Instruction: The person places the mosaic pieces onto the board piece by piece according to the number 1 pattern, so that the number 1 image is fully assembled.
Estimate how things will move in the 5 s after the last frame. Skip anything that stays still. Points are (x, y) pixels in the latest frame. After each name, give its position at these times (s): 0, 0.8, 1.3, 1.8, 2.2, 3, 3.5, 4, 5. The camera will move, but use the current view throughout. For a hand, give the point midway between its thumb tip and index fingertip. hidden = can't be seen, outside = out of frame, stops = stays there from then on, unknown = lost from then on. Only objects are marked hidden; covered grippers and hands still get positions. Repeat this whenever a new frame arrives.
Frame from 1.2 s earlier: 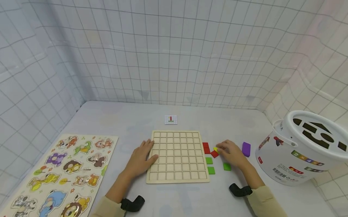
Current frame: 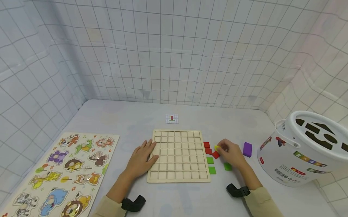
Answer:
yellow square tile: (216, 148) (205, 142) (197, 143) (189, 142) (183, 141) (174, 139) (171, 138) stops
right hand: (212, 147) (200, 142) (192, 142) (184, 140) (178, 139) (168, 137) stops

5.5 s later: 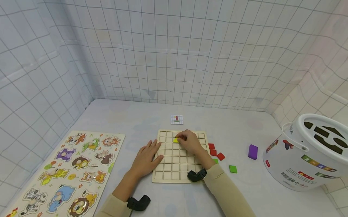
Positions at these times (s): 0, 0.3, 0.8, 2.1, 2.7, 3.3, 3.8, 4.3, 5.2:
red square tile: (212, 146) (212, 146) (212, 146) (212, 146) (212, 146) (211, 146) (211, 147) (208, 143) (193, 141)
right hand: (171, 138) (172, 138) (176, 139) (201, 140) (207, 144) (206, 146) (207, 144) (202, 140) (188, 138)

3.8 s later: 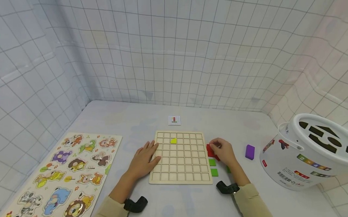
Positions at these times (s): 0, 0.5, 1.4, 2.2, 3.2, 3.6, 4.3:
red square tile: (209, 147) (205, 144) (191, 142) (182, 141) stops
right hand: (204, 144) (200, 141) (185, 139) (177, 138) (175, 139) (175, 139) (180, 140)

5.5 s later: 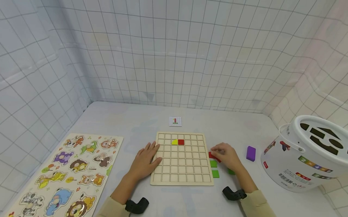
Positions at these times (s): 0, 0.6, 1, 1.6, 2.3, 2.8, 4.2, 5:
red square tile: (212, 155) (212, 155) (211, 155) (204, 153) (194, 151) (186, 148) (181, 148) (181, 148)
right hand: (205, 151) (204, 154) (205, 151) (197, 149) (186, 147) (179, 144) (176, 145) (176, 146)

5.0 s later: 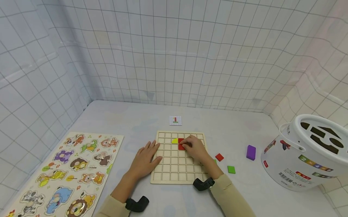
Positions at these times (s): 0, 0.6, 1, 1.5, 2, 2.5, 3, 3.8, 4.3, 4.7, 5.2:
red square tile: (219, 157) (219, 157) (219, 157) (219, 157) (219, 157) (219, 157) (219, 157) (219, 155) (214, 155) (207, 153) (200, 154)
right hand: (176, 145) (179, 145) (185, 146) (193, 147) (205, 149) (213, 152) (213, 155) (211, 154) (207, 150) (200, 149) (193, 149)

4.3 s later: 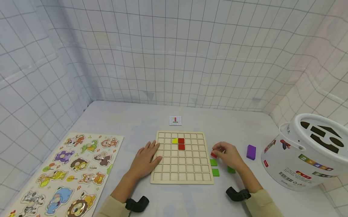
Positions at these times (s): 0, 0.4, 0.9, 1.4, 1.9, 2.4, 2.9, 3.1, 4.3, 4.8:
red square tile: (214, 154) (207, 153) (200, 153) (192, 152) (186, 153) (182, 153) stops
right hand: (207, 150) (200, 149) (193, 149) (185, 149) (179, 150) (174, 150) (174, 152) (174, 151) (179, 152) (188, 153)

